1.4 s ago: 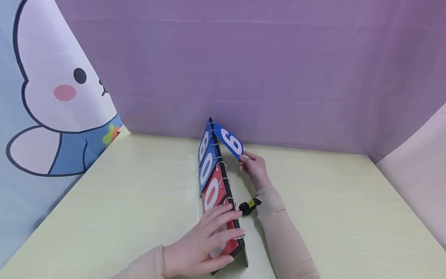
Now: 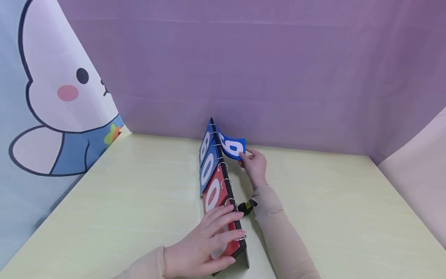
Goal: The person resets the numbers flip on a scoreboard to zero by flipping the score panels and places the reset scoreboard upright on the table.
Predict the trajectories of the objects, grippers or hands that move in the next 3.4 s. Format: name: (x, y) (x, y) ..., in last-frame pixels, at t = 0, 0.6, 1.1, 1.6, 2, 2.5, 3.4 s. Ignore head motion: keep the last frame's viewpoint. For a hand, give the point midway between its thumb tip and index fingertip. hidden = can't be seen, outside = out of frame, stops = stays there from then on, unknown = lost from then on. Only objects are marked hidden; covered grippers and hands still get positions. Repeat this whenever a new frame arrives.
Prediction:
blue score card with 6 and 7: (232, 146) (234, 137) (239, 129) (240, 119) (235, 109) (197, 117) hidden
right hand: (241, 151) (247, 147) (244, 136) (233, 129) (221, 131) (208, 130) unknown

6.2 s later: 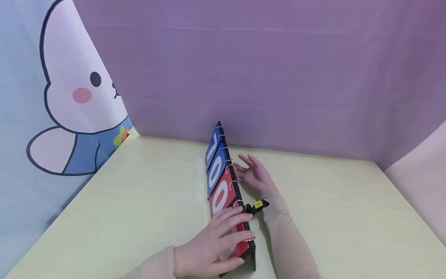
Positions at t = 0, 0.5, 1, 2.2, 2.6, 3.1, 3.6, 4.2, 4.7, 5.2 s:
blue score card with 7 and 8: hidden (235, 146) (236, 146) (241, 141) (241, 141) (242, 139) (245, 131) (241, 119) (237, 113) (213, 105)
right hand: (241, 154) (244, 159) (244, 157) (254, 148) (254, 149) (256, 145) (261, 133) (241, 124) (222, 138) (218, 135)

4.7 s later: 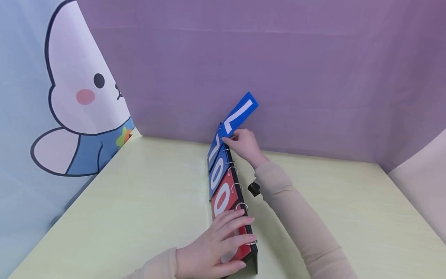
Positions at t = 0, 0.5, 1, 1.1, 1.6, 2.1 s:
blue score card with 7 and 8: (239, 115) (215, 107) (196, 123) (195, 127) (203, 147) hidden

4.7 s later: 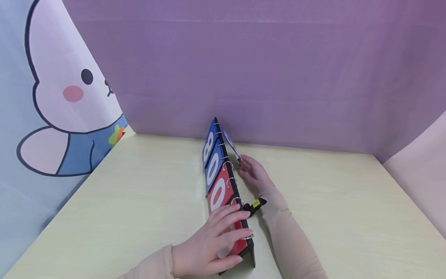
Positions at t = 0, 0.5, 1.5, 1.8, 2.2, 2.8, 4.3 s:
blue score card with 8 and 9: (231, 143) (233, 141) (237, 139) (237, 137) (239, 134) (242, 129) (211, 102)

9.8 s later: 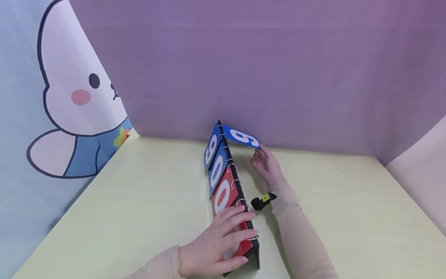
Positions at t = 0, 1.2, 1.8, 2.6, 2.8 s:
blue score card with 9 and 0: (242, 137) (244, 136) (245, 116) (197, 116) (196, 121)
right hand: (258, 145) (238, 139) (231, 130) (217, 135) (216, 136)

